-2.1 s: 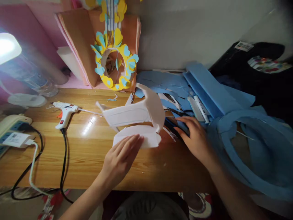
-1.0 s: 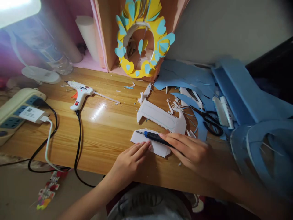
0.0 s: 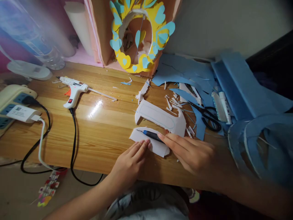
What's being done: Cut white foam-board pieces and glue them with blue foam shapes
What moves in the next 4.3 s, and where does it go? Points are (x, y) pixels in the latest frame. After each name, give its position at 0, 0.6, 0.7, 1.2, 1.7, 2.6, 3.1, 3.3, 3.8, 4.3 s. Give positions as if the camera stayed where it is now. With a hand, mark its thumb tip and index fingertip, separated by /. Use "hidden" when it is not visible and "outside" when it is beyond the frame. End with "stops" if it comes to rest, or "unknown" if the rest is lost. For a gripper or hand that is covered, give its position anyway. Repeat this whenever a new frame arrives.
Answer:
blue craft knife: (155, 136) (166, 142) (169, 143) (183, 150) (210, 160) (208, 130) (215, 135) stops
large white foam-board offcut: (159, 117) (159, 117) (159, 117) (159, 117) (153, 119) (157, 108) stops
rounded white foam-board strip: (151, 144) (151, 144) (151, 144) (151, 144) (151, 144) (161, 130) (144, 127) (141, 126) (145, 125) (156, 130)
left hand: (144, 158)/(150, 148) (145, 159)/(152, 146) (145, 159)/(151, 146) (145, 158)/(151, 146) (148, 157)/(152, 147) (151, 136)/(159, 127) (143, 121)/(147, 116) (140, 121)/(143, 116) (145, 124)/(148, 116) (165, 125)/(155, 128)
right hand: (178, 145)/(160, 136) (196, 153)/(174, 143) (200, 156)/(178, 145) (225, 171)/(193, 153) (240, 174)/(211, 157) (203, 134)/(208, 125) (157, 145)/(156, 139) (156, 145)/(152, 146) (158, 143)/(157, 139) (220, 117)/(212, 108)

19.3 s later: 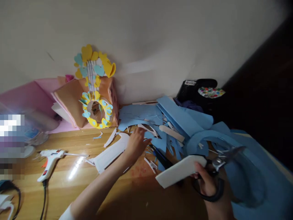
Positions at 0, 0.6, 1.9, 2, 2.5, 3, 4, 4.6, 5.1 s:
black scissors: (213, 169) (215, 167) (152, 162) (154, 160) (155, 164) (149, 167) (152, 164) (149, 166) (151, 166)
rounded white foam-board strip: (181, 170) (183, 175) (137, 184) (136, 183) (130, 187) (132, 176) (143, 181) (139, 177) (139, 176)
rounded white foam-board strip: (172, 133) (159, 130) (139, 175) (138, 175) (133, 187) (134, 178) (143, 183) (140, 178) (140, 178)
left hand: (148, 139)/(145, 132) (154, 124)/(154, 125) (142, 168)/(143, 165) (141, 165)/(143, 165) (133, 160)/(139, 175) (126, 154)/(134, 161) (132, 197)/(130, 173) (142, 191)/(148, 193) (142, 192)/(147, 191)
right hand: (191, 161)/(192, 170) (197, 162)/(200, 171) (142, 163)/(148, 166) (143, 162)/(149, 165) (145, 168)/(148, 171) (139, 177)/(141, 174) (143, 168)/(144, 170) (140, 168)/(143, 171) (140, 170)/(144, 172)

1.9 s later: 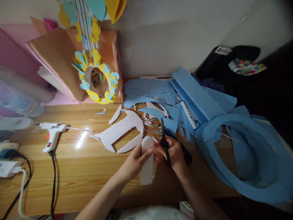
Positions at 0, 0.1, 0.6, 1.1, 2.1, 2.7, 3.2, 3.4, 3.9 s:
rounded white foam-board strip: (147, 163) (146, 162) (141, 166) (143, 156) (153, 160) (149, 156) stops
rounded white foam-board strip: (147, 153) (147, 153) (143, 164) (145, 155) (152, 160) (147, 156) stops
left hand: (155, 148)/(153, 145) (153, 146)/(153, 145) (144, 140)/(150, 155) (135, 134)/(143, 140) (145, 176)/(140, 152) (154, 170)/(158, 170) (154, 170)/(157, 168) (154, 170)/(158, 167) (156, 174)/(159, 169)
right hand: (153, 143)/(159, 145) (155, 142)/(159, 145) (157, 149)/(159, 151) (151, 157)/(151, 153) (154, 148)/(154, 149) (150, 148)/(152, 150) (152, 151)/(154, 151) (152, 151)/(155, 152) (154, 148)/(156, 150)

